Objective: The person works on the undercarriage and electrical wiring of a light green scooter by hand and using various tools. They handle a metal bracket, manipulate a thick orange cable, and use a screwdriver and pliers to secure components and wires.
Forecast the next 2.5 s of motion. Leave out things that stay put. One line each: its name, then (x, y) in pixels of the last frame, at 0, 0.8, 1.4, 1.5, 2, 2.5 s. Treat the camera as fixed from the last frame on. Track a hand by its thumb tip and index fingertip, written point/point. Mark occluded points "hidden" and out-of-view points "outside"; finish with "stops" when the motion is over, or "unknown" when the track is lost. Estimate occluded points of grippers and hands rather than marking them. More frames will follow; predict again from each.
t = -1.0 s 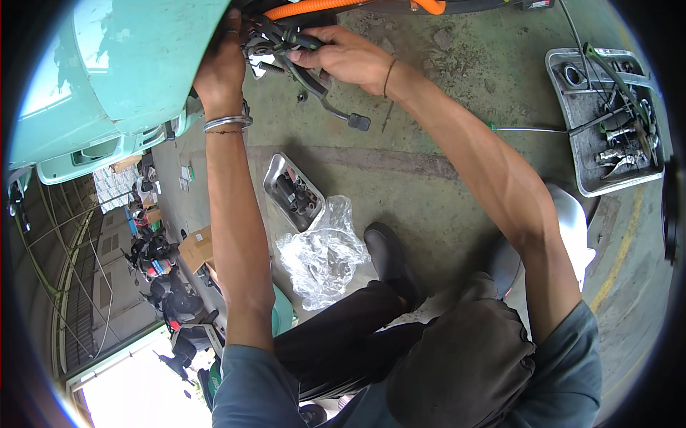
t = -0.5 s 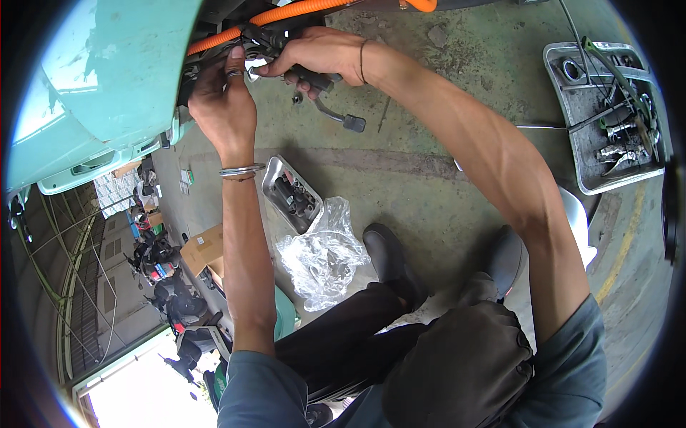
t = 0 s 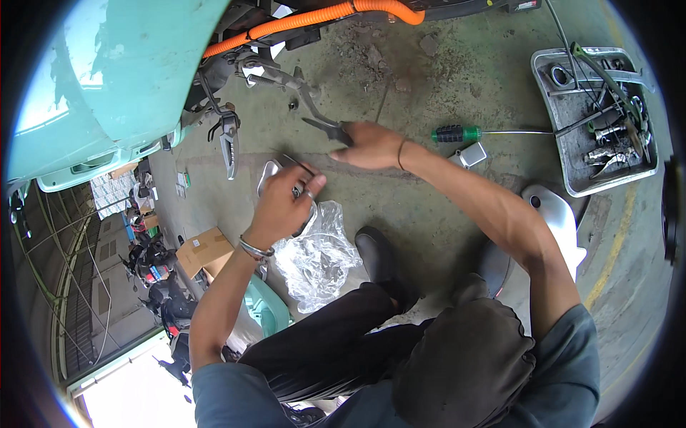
black-handled pliers: (332, 131) (414, 231) stops
silver curved cover panel: (557, 227) (557, 227) (551, 226) (551, 224) (433, 236) (404, 211)
thin black cable tie piece: (299, 165) (328, 206) (419, 187) (404, 190) hidden hidden
left hand: (321, 182)/(312, 184) (337, 212)/(333, 191) (421, 207)/(420, 185) (411, 210)/(409, 189) (397, 209)/(381, 152) (382, 229)/(388, 186)
right hand: (335, 160)/(346, 149) (521, 137)/(530, 118) (546, 263)/(578, 234) (551, 260)/(578, 232) (479, 260)/(487, 211) (422, 220)/(409, 187)

